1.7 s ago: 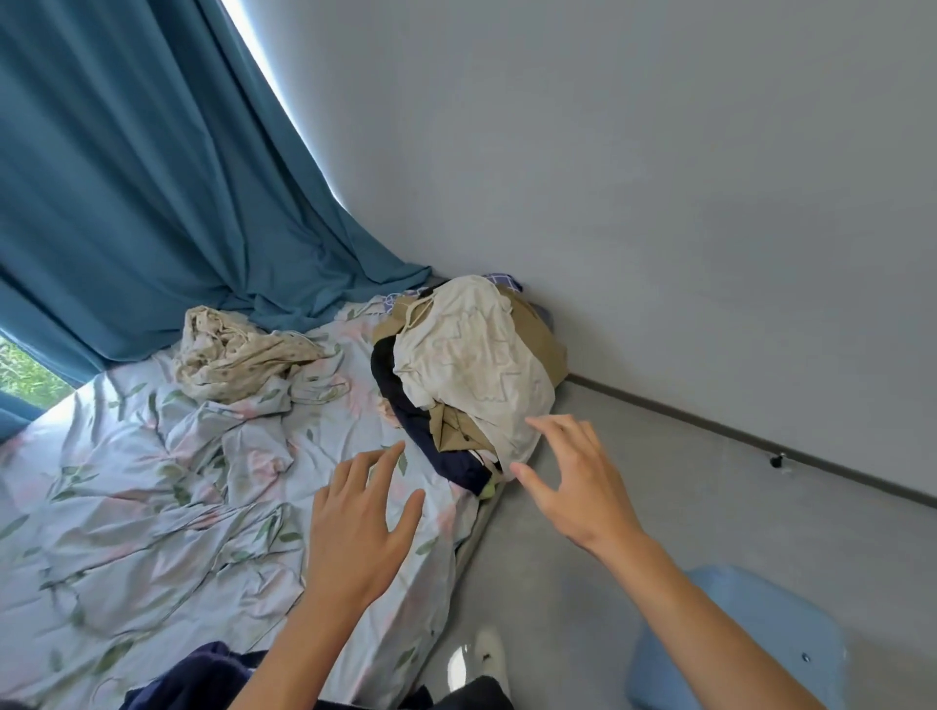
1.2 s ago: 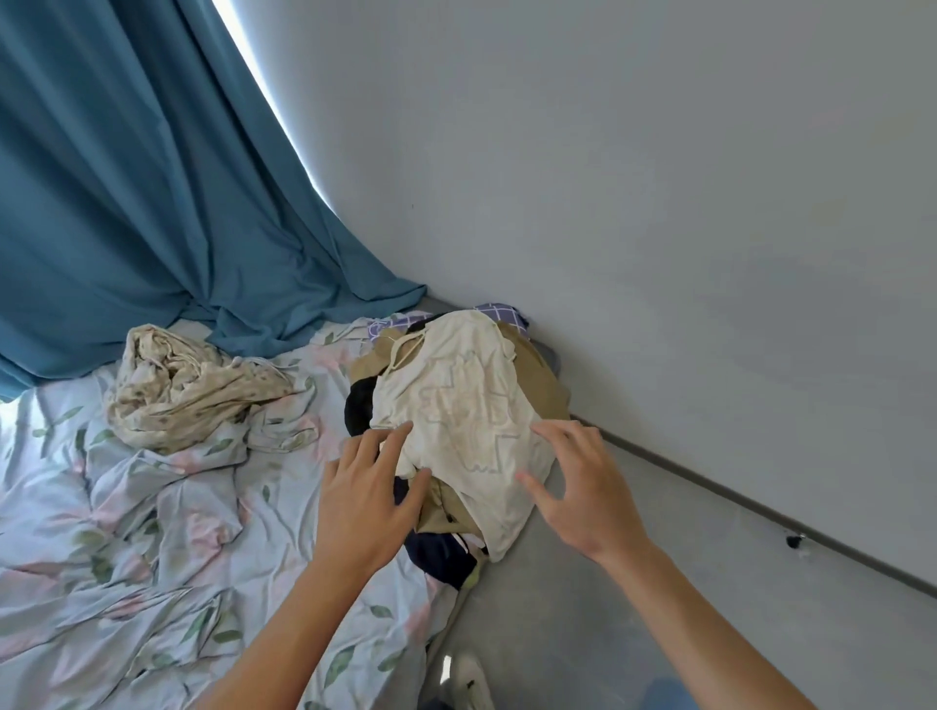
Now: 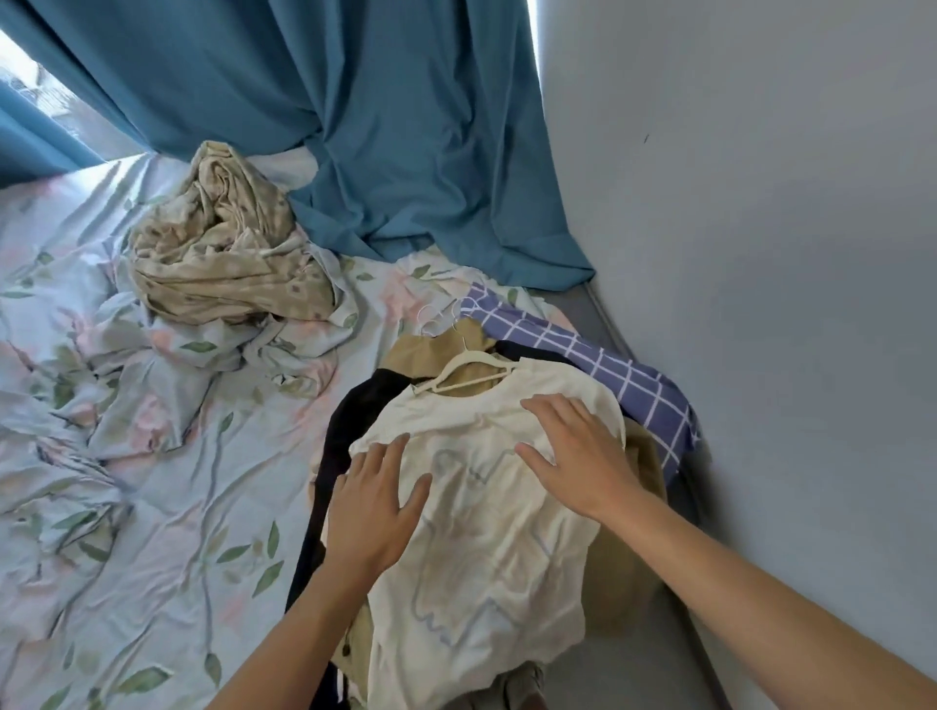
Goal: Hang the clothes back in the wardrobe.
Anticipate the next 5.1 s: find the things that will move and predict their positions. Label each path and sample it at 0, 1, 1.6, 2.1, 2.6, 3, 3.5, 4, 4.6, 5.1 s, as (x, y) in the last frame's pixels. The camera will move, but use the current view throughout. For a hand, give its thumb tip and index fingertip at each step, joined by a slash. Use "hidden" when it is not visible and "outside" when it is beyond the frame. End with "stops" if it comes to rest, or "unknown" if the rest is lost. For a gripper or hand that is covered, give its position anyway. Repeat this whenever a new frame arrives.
cream printed T-shirt on hanger: (476, 527) (483, 490) (475, 486) (468, 505) (369, 668) outside hidden hidden hidden hidden
khaki and black jacket on hanger: (615, 564) (603, 523) (586, 520) (574, 540) (206, 437) hidden hidden hidden hidden hidden
left hand: (426, 473)/(407, 440) (397, 397)/(386, 413) (394, 393)/(382, 406) (387, 392)/(371, 392) (65, 568)/(106, 546) unknown
right hand: (519, 439)/(525, 398) (513, 365)/(527, 363) (503, 362)/(511, 343) (510, 374)/(528, 368) (410, 418)/(433, 391) outside unknown

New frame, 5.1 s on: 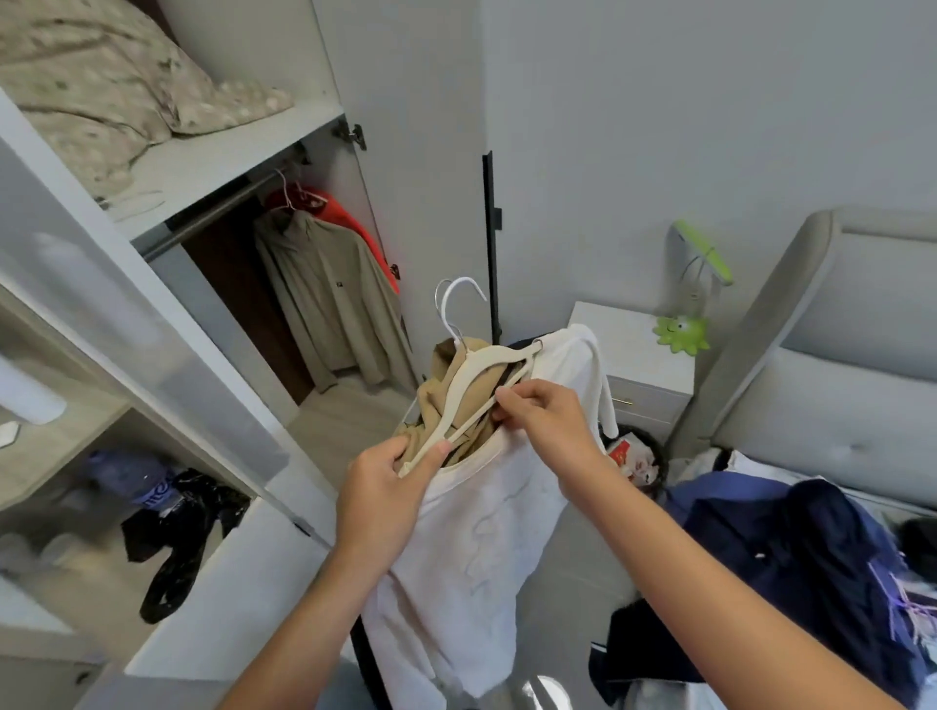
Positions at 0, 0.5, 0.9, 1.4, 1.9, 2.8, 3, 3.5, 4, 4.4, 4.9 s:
cream printed T-shirt on hanger: (471, 542) (447, 386) (452, 287) (472, 231) (424, 221) (373, 239) (371, 235) (357, 232) (352, 241) (358, 239) (363, 219)
khaki and black jacket on hanger: (457, 392) (421, 296) (410, 234) (450, 219) (396, 233) (355, 241) (350, 235) (342, 229) (335, 242) (340, 238) (348, 225)
left hand: (443, 439)/(424, 480) (433, 334)/(431, 361) (403, 286)/(420, 301) (396, 260)/(406, 282) (349, 269)/(361, 280) (307, 263)/(319, 271) (297, 252)/(311, 263) (272, 232)/(286, 245) (278, 242)/(288, 254) (291, 235)/(299, 247) (299, 236)/(297, 246)
right hand: (500, 391)/(498, 402) (449, 311)/(462, 308) (425, 262)/(431, 260) (421, 236)/(411, 239) (367, 219)/(365, 229) (313, 224)/(319, 242) (300, 222)/(307, 238) (286, 202)/(296, 222) (278, 207)/(290, 229) (285, 209)/(295, 228) (309, 222)/(302, 217)

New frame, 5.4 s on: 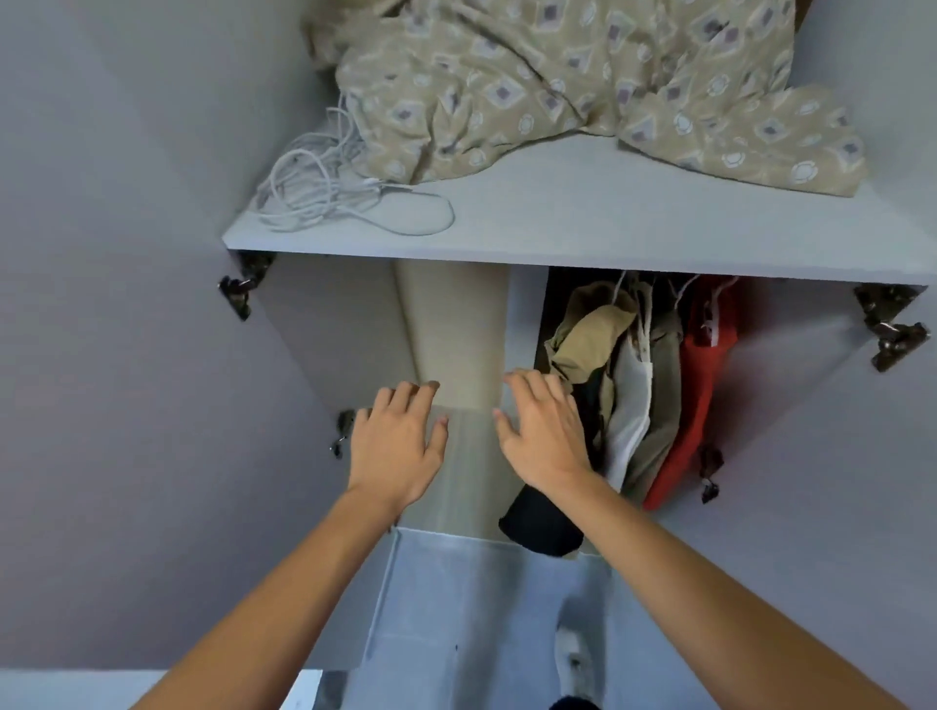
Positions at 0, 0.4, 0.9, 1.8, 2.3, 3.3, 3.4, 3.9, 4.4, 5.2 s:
left hand: (439, 419)/(428, 396) (259, 551)/(227, 520) outside unknown
right hand: (499, 414)/(506, 383) (319, 526)/(305, 485) outside outside unknown

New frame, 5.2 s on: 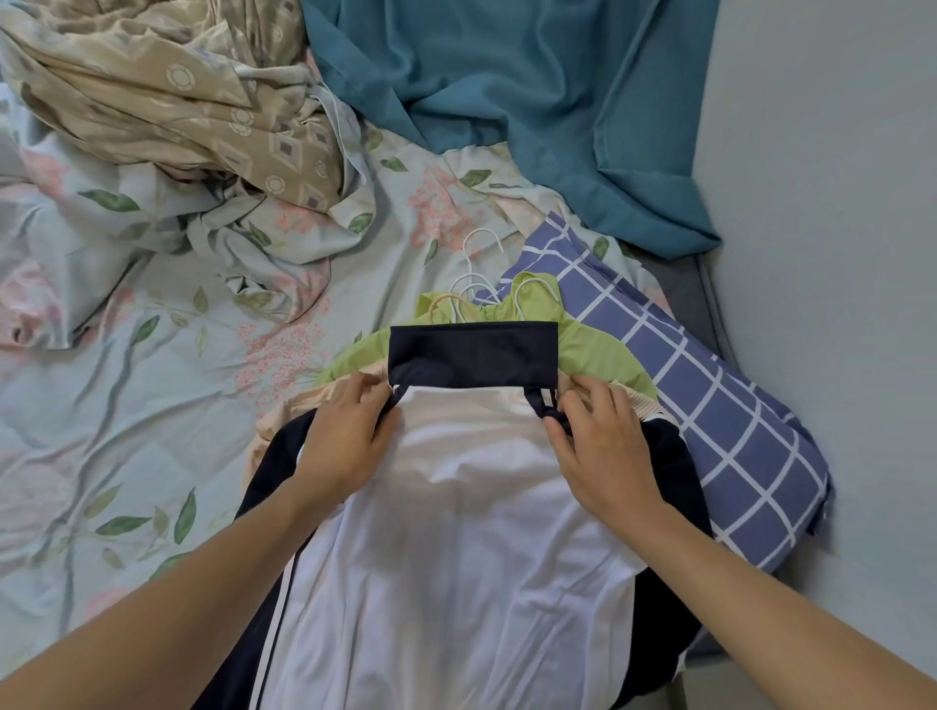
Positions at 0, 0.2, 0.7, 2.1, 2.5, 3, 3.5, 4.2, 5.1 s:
white and navy track jacket on hanger: (468, 534) (471, 529) (464, 539) (453, 537) outside hidden hidden hidden hidden
left hand: (393, 408)/(383, 413) (395, 402)/(377, 416) (385, 412)/(372, 421) (359, 387)/(337, 406) outside unknown
right hand: (554, 417)/(566, 402) (549, 404)/(565, 405) (544, 422)/(568, 430) (549, 395)/(583, 392) (548, 591)/(639, 583) unknown

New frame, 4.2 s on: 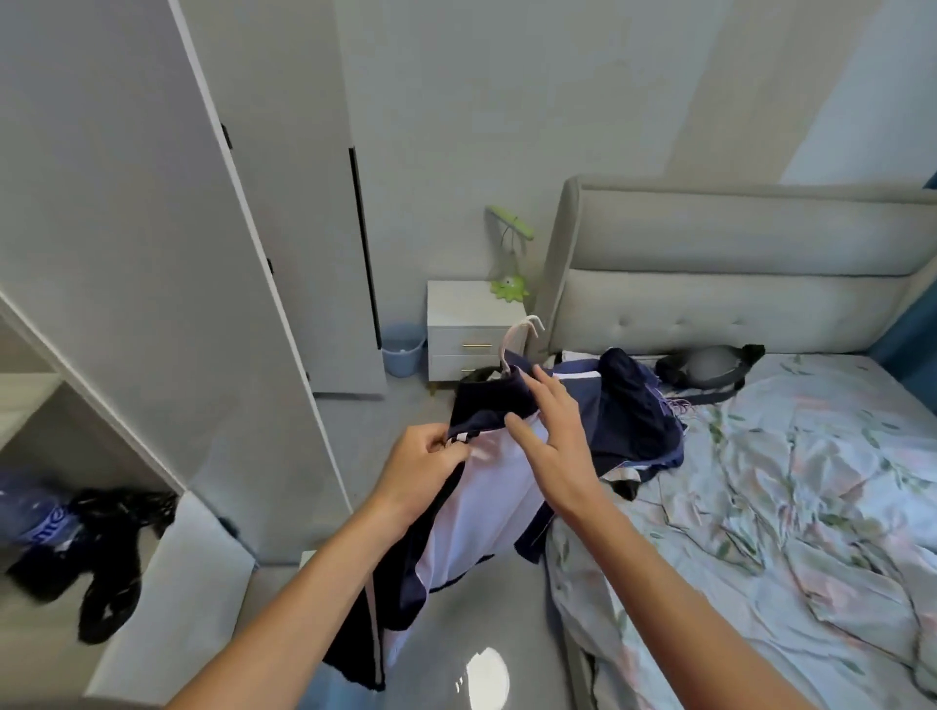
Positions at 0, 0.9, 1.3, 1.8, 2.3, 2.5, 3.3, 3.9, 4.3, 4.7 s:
white and navy track jacket on hanger: (468, 505) (488, 356) (445, 318) (394, 265) (367, 249) (372, 259) (310, 278) (257, 289) (231, 293) (207, 295)
pale pink top on hanger: (395, 644) hidden hidden hidden (379, 286) (383, 287) (320, 328) (268, 333) (245, 333) (217, 325)
left hand: (467, 447)/(447, 463) (461, 311)/(458, 325) (424, 283)/(427, 298) (367, 239)/(376, 250) (340, 238)/(352, 241) (331, 248)/(344, 261) (249, 282)/(267, 286) (191, 280)/(210, 283) (156, 278)/(178, 284) (113, 267)/(137, 273)
right hand: (509, 414)/(514, 368) (471, 304)/(469, 315) (428, 276)/(424, 280) (370, 236)/(366, 241) (342, 233)/(336, 232) (328, 243)/(333, 241) (261, 259)/(264, 261) (193, 261)/(200, 262) (152, 256)/(164, 253) (110, 244)/(121, 246)

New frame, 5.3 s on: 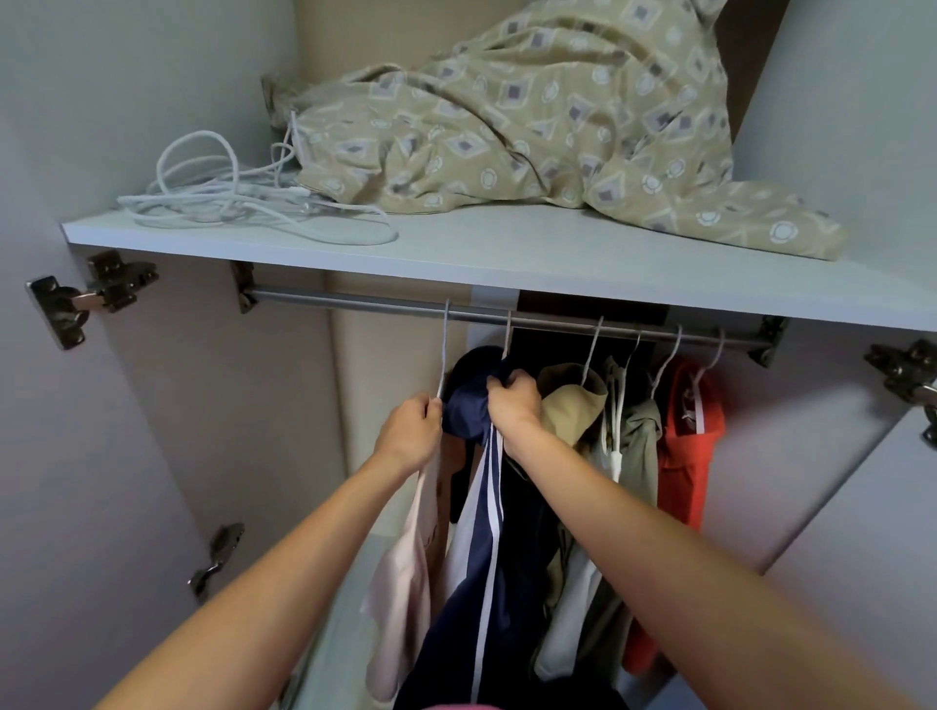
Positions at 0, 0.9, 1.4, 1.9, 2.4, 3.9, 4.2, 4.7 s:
white and navy track jacket on hanger: (476, 542) (489, 557) (523, 554) (576, 575) (592, 580) hidden hidden hidden
pale pink top on hanger: (410, 564) (444, 551) (472, 561) (518, 559) (541, 550) hidden hidden hidden
left hand: (433, 398)/(431, 422) (460, 450)/(458, 431) (497, 451)/(496, 436) (552, 459)/(551, 448) (571, 457)/(554, 434) unknown
right hand: (493, 378)/(497, 382) (513, 424)/(517, 381) (550, 431)/(547, 385) (614, 440)/(610, 397) (610, 449)/(608, 414) unknown

